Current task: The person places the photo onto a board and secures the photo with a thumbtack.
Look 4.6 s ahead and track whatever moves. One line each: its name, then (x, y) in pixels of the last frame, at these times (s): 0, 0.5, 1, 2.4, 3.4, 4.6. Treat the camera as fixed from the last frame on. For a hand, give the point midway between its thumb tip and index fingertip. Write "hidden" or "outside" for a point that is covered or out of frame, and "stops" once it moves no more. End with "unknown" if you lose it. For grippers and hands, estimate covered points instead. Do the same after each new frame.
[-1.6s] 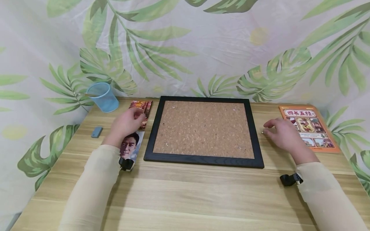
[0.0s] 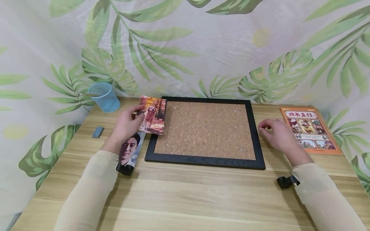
dog photo: (152, 115) (174, 122) (185, 126) (185, 126) (184, 126) (187, 121)
small thumbtack: (259, 128) (254, 128) (246, 129) (190, 111) (188, 111) hidden
left hand: (138, 110) (162, 116) (172, 119) (174, 120) (174, 120) (154, 124)
right hand: (251, 128) (246, 129) (237, 129) (183, 112) (182, 112) (203, 118)

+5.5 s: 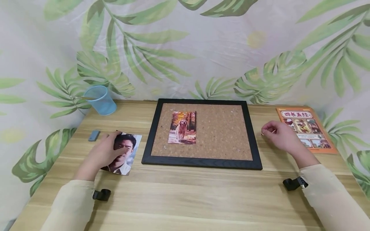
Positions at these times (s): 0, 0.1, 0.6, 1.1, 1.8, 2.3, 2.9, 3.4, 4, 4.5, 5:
portrait photo of a man: (123, 153) (123, 153) (127, 146) (154, 142) (196, 135) (211, 129) (218, 129) stops
small thumbtack: (262, 134) (262, 133) (262, 134) (260, 135) (261, 132) (257, 131) (243, 122) (226, 114) (215, 113) (215, 113) (218, 114)
left hand: (118, 140) (117, 137) (120, 129) (144, 126) (182, 122) (197, 118) (204, 120) (207, 122) stops
right hand: (253, 130) (255, 131) (255, 133) (253, 135) (253, 132) (249, 131) (236, 125) (219, 117) (211, 114) stops

